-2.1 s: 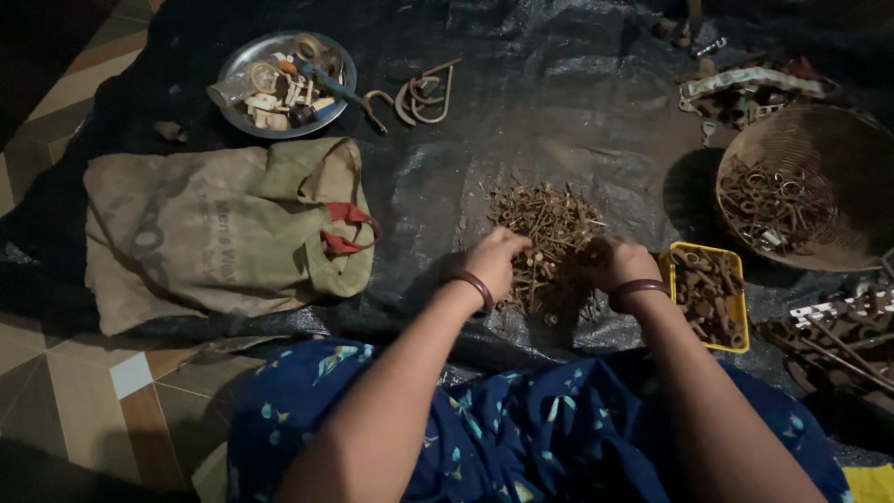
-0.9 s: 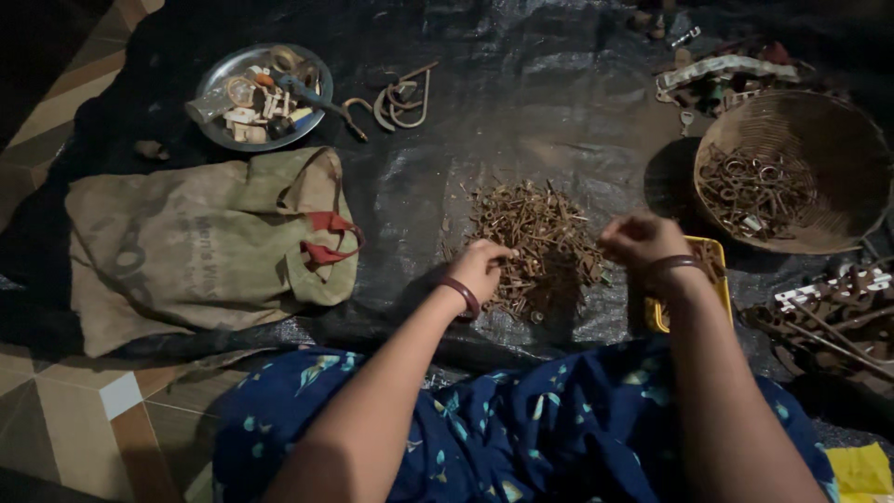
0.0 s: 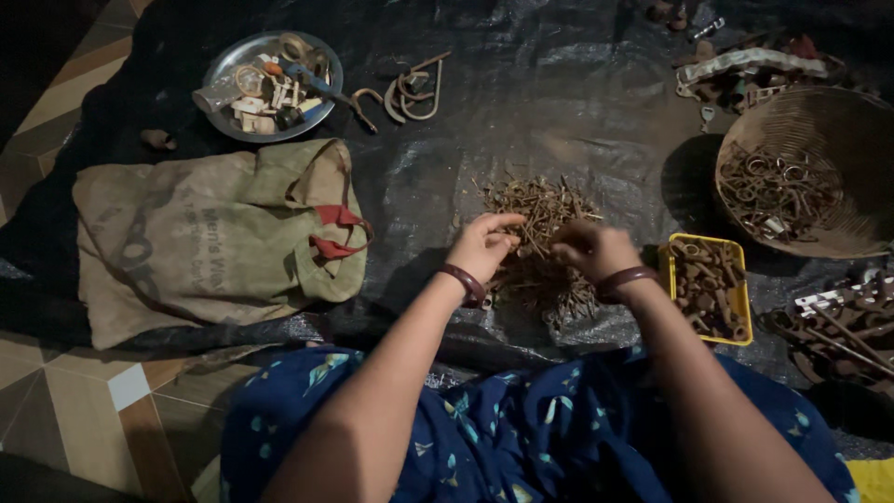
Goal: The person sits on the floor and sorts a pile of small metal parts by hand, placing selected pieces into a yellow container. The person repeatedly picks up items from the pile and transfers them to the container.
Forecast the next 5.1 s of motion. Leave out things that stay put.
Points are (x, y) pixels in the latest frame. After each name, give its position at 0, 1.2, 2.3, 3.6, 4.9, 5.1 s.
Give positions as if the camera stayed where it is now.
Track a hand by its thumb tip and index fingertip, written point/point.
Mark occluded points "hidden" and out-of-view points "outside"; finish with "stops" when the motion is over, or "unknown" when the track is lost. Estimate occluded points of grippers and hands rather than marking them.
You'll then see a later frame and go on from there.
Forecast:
pile of rusty nails and screws: (542, 240) (542, 240) (545, 234) (545, 239) (520, 242) (521, 241)
left hand: (507, 243)/(522, 221) (494, 248)/(500, 219) (489, 238)/(497, 220) (479, 251)/(480, 232) (467, 269)/(469, 265) (466, 266)/(466, 264)
right hand: (558, 250)/(558, 239) (733, 196)/(734, 191) (523, 270)/(528, 231) (500, 267)/(492, 229) (560, 280)/(568, 229) (576, 226)/(585, 207)

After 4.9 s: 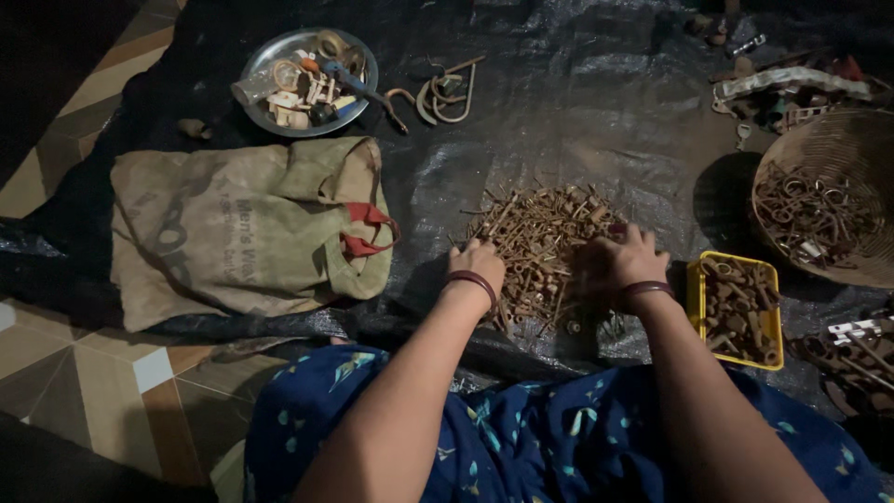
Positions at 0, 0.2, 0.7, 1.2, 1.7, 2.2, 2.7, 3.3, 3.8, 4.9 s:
pile of rusty nails and screws: (545, 251) (547, 251) (566, 250) stops
left hand: (492, 276)/(492, 272) (491, 273)/(490, 271) (484, 253)/(487, 251) (488, 227)/(497, 222) (491, 239)/(493, 232) (490, 234)/(495, 231) (554, 266)/(562, 257) (531, 263)/(541, 257) (530, 251)/(538, 245) (512, 269)/(517, 265)
right hand: (585, 292)/(595, 241) (605, 239)/(614, 221) (504, 329)/(487, 324) (624, 255)/(619, 243) (533, 277)/(532, 258) (539, 265)/(546, 256) (789, 298)/(793, 296) (767, 323)/(789, 323) (689, 277)/(692, 265) (589, 293)/(588, 274)

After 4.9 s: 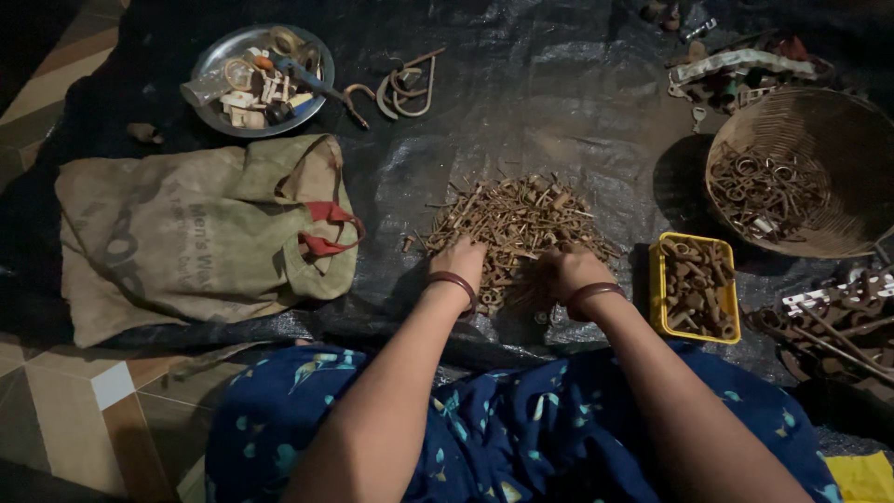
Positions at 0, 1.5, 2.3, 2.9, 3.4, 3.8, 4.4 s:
left hand: (471, 259)/(477, 256) (473, 255)/(476, 256) (525, 260)/(519, 231) (493, 241)/(497, 233) (500, 242)/(505, 235) (499, 245)/(503, 238) (501, 249)/(505, 242)
right hand: (548, 280)/(547, 261) (550, 289)/(542, 279) (635, 258)/(637, 238) (715, 276)/(734, 259) (560, 290)/(565, 285) (570, 297)/(575, 293) (772, 201)/(775, 190)

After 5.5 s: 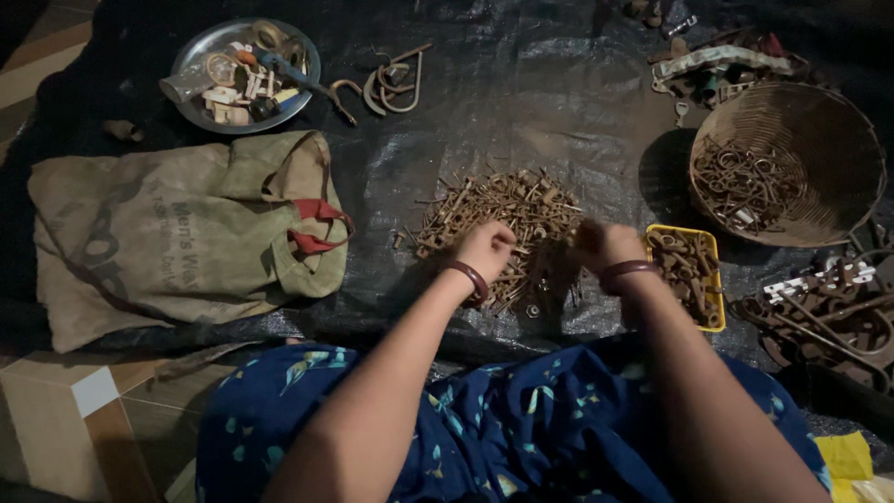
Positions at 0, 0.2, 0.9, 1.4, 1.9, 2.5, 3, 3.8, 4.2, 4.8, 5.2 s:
small shiny metal disc: hidden hidden hidden hidden hidden hidden (369, 167) (349, 140) hidden hidden hidden
left hand: (506, 246)/(511, 240) (506, 256)/(515, 244) (480, 229)/(486, 224) (470, 225)/(477, 221) (440, 202)/(449, 196) (383, 182)/(383, 177) (339, 163)/(337, 149) (343, 144)/(335, 137) (291, 153)/(249, 134) (300, 164)/(258, 147) (462, 217)/(464, 200)
right hand: (576, 249)/(583, 233) (660, 221)/(664, 206) (621, 233)/(619, 218) (547, 284)/(547, 273) (565, 276)/(565, 265) (459, 233)/(454, 223) (379, 166)/(380, 161) (390, 139)/(377, 132) (393, 228)/(399, 223) (377, 179)/(374, 173) (520, 234)/(519, 231)

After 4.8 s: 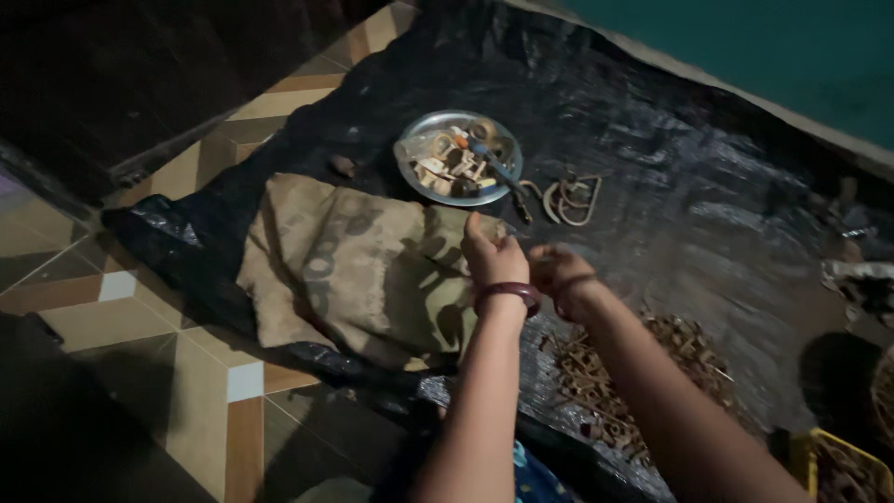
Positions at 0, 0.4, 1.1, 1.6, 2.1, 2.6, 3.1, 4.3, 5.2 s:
left hand: (502, 236)/(472, 210) (623, 332)/(625, 316) (637, 372)/(645, 359) (624, 367)/(631, 358) (618, 354)/(623, 349) (624, 350)/(627, 343) (628, 367)/(634, 363) (634, 370)/(640, 365) (653, 381)/(657, 379)
right hand: (533, 261)/(531, 255) (660, 365)/(656, 360) outside outside (723, 405)/(719, 388) (695, 387)/(703, 378) (737, 397)/(746, 389) (735, 424)/(730, 408) (740, 406)/(740, 403)

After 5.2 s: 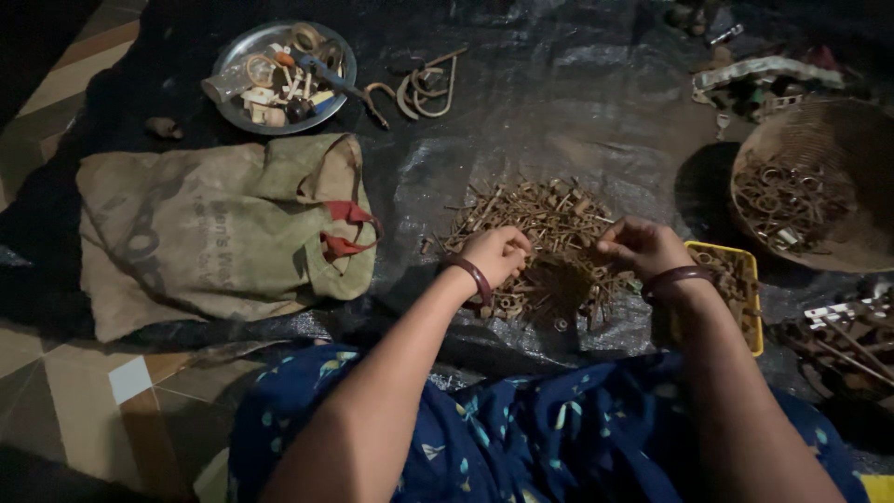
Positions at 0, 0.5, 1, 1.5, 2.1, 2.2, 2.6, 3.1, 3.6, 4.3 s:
small rusty metal pin: (594, 247) (610, 255) hidden hidden hidden hidden hidden hidden hidden hidden
left hand: (522, 253)/(528, 249) (516, 258)/(519, 251) (505, 249)/(510, 246) (507, 242)/(513, 237) (518, 240)/(526, 235) (519, 244)/(527, 239) (515, 257)/(523, 254) (501, 257)/(508, 254) (462, 221)/(465, 213) (465, 222)/(473, 217)
right hand: (599, 247)/(602, 244) (621, 255)/(622, 252) (652, 219)/(648, 212) (526, 287)/(525, 280) (570, 247)/(561, 246) (583, 240)/(572, 236) (577, 240)/(569, 234) (678, 216)/(676, 210) (585, 240)/(585, 220) (532, 298)/(509, 296)

